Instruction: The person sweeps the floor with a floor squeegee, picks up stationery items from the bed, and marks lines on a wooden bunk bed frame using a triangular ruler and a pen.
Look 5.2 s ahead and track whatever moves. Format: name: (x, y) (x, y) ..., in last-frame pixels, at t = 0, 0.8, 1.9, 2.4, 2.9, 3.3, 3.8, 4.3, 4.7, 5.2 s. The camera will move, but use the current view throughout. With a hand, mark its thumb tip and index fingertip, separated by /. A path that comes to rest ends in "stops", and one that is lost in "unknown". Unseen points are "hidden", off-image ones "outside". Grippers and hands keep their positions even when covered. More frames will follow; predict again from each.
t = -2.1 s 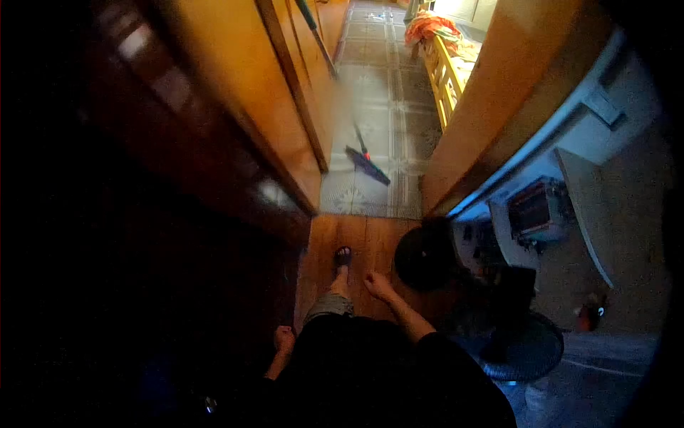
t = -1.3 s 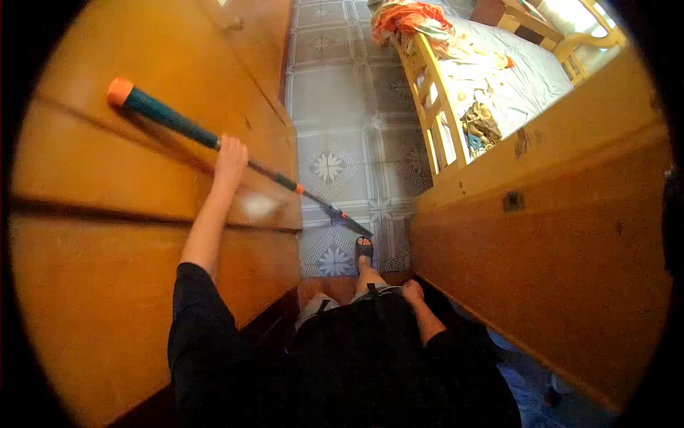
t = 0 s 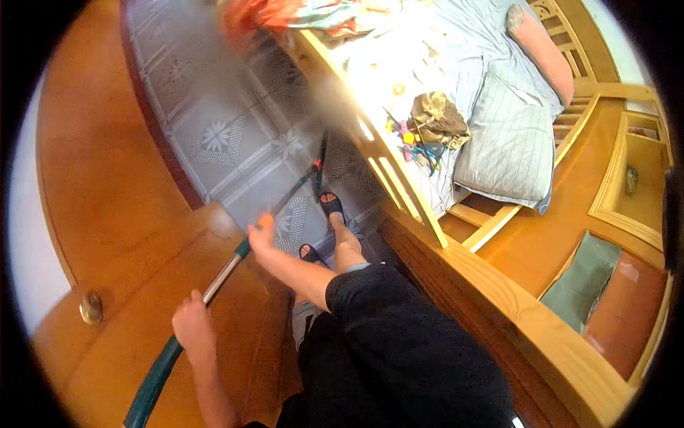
green and orange floor squeegee: (265, 221) (292, 176) (336, 158) (313, 141) (216, 138) (243, 135) (168, 132) (208, 145) (157, 107) (220, 68)
left hand: (204, 306)/(197, 303) (172, 156)/(172, 158) (249, 157)/(249, 157) (205, 154)/(206, 147) (95, 176)/(96, 155) (116, 142)/(117, 129) (73, 140)/(73, 133) (107, 117)/(110, 116) (60, 122)/(66, 108) (116, 94)/(119, 89)
right hand: (251, 219)/(263, 218) (270, 148)/(268, 152) (323, 142)/(321, 146) (282, 117)/(279, 127) (190, 101)/(183, 109) (213, 99)/(208, 107) (145, 92)/(144, 100) (192, 117)/(188, 123) (134, 70)/(130, 76) (190, 48)/(187, 53)

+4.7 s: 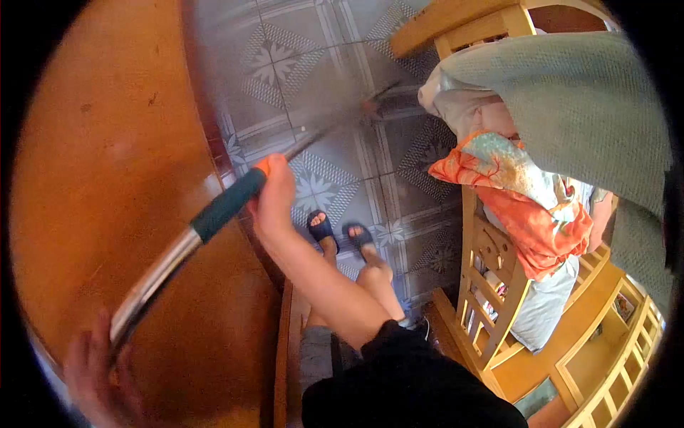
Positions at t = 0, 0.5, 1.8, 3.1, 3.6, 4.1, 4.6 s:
green and orange floor squeegee: (263, 169) (367, 141) (351, 83) (306, 178) (298, 115) (320, 157) (342, 320)
left hand: (112, 362)/(96, 317) (261, 257)/(251, 221) (259, 108)/(267, 99) outside/(158, 407) (127, 410)/(93, 374) outside outside
right hand: (277, 153)/(263, 163) (391, 146)/(385, 154) (392, 100)/(387, 109) (319, 177)/(310, 197) (308, 128)/(300, 141) (302, 158)/(305, 169) (333, 337)/(344, 324)

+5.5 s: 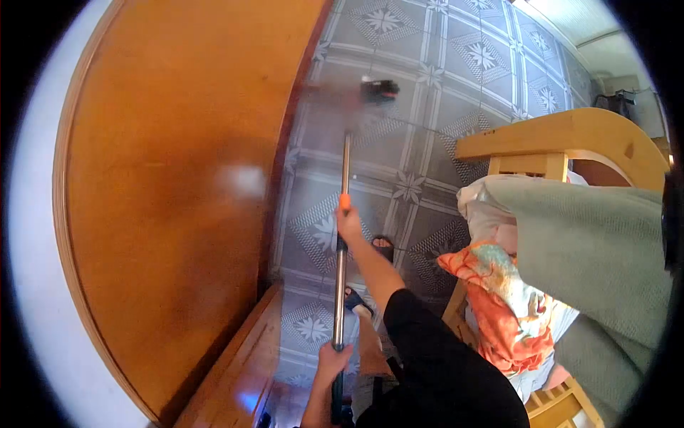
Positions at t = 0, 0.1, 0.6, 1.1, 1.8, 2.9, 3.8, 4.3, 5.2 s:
green and orange floor squeegee: (344, 202) (351, 174) (341, 205) (359, 77) (337, 172) (401, 6) outside outside outside
left hand: (351, 344)/(345, 352) (359, 313)/(352, 321) (334, 348)/(324, 356) (336, 168)/(325, 179) (308, 296)/(295, 308) (400, 30)/(392, 38) unknown
right hand: (335, 205)/(345, 204) (342, 178)/(352, 177) (329, 224)/(334, 231) (347, 78)/(354, 90) (319, 169)/(325, 183) (393, 5)/(395, 18) outside (463, 18)/(460, 20) outside

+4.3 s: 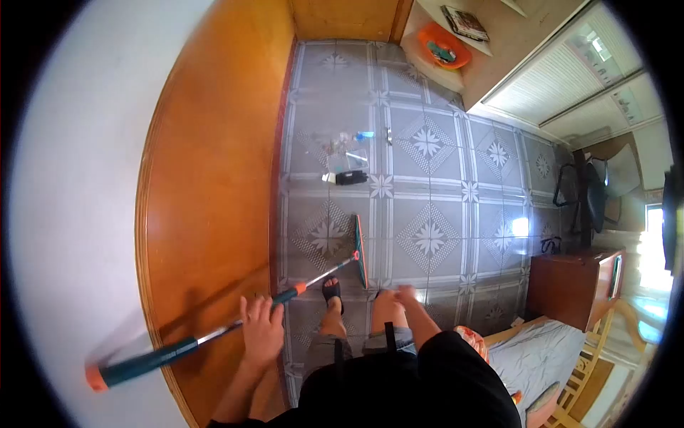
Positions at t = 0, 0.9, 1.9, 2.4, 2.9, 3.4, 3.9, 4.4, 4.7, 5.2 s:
black glove: (351, 178) (351, 178) (380, 125) (362, 125) (380, 98) (404, 67) (447, 67) (463, 19) stops
small card in clear plastic sleeve: (329, 178) (329, 178) (324, 168) (327, 118) (346, 68) (384, 50) (439, 56) (466, 12) hidden hidden
left hand: (277, 316)/(278, 304) (369, 216)/(366, 219) (329, 172)/(329, 175) (327, 126)/(326, 127) (333, 77)/(329, 74) (366, 46)/(367, 49) (413, 92)/(406, 95) (440, 93)/(435, 95) (447, 179)/(443, 189) (518, 256)/(517, 258)
right hand: (398, 282)/(395, 287) (383, 183)/(385, 186) (382, 126)/(382, 123) (375, 114)/(374, 109) (383, 86)/(372, 84) (403, 47)/(401, 50) (449, 55)/(448, 57) (470, 52)/(474, 55) (471, 114)/(471, 114) (423, 123)/(423, 124)

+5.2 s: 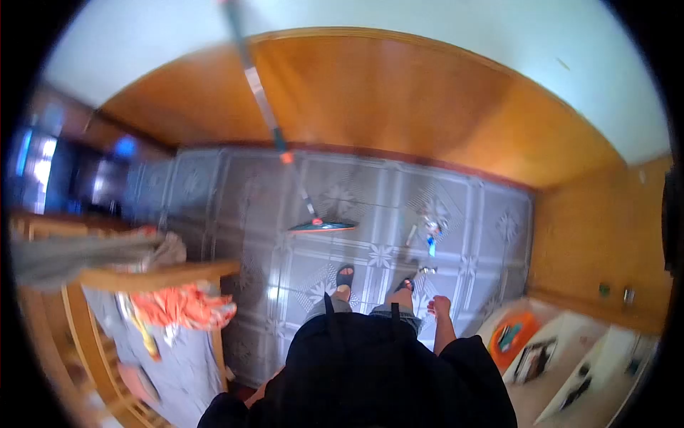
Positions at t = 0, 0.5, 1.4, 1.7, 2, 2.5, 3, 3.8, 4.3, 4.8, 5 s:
left hand: (290, 364)/(288, 365) (343, 364)/(346, 366) (270, 339)/(276, 345) (215, 300)/(219, 300) (192, 255)/(198, 254) (156, 230)/(161, 231) (133, 210)/(134, 212) (104, 242)/(103, 247) stops
right hand: (432, 294)/(431, 295) (380, 231)/(379, 232) (297, 218)/(299, 219) (278, 220)/(282, 220) (276, 202)/(280, 204) (166, 147)/(169, 149) (179, 141)/(181, 143) (101, 190)/(102, 190) (90, 249)/(89, 251) (116, 260)/(116, 255) (114, 264)/(114, 259)

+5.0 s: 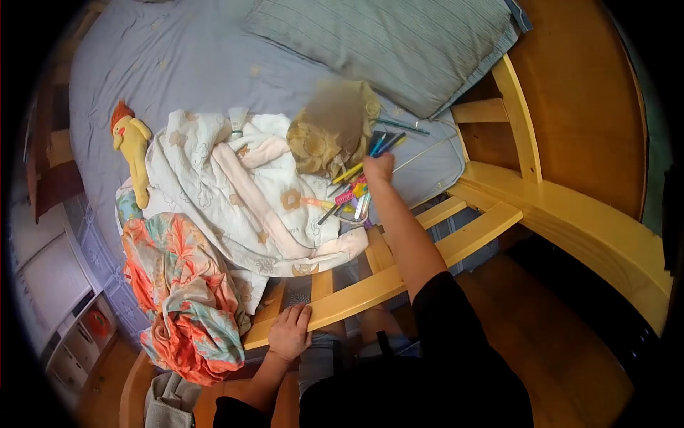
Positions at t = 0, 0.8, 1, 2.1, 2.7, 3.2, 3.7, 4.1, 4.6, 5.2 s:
olive camouflage cloth: (332, 128) (286, 46) (239, 23) (293, 81) stops
pink plastic ruler: (346, 196) (346, 196) (346, 196) (346, 196) (358, 185) (359, 137) stops
purple marker: hidden (359, 213) (359, 213) (359, 213) (359, 213) (359, 213) (354, 214) (352, 200) stops
yellow pen: hidden (312, 194) (312, 194) (348, 131) stops
teal and peach highlighter: hidden hidden hidden hidden (342, 198) (342, 198) (342, 198) (347, 167) (353, 174) (353, 174)
right hand: (361, 154)/(381, 152) (313, 19)/outside unknown

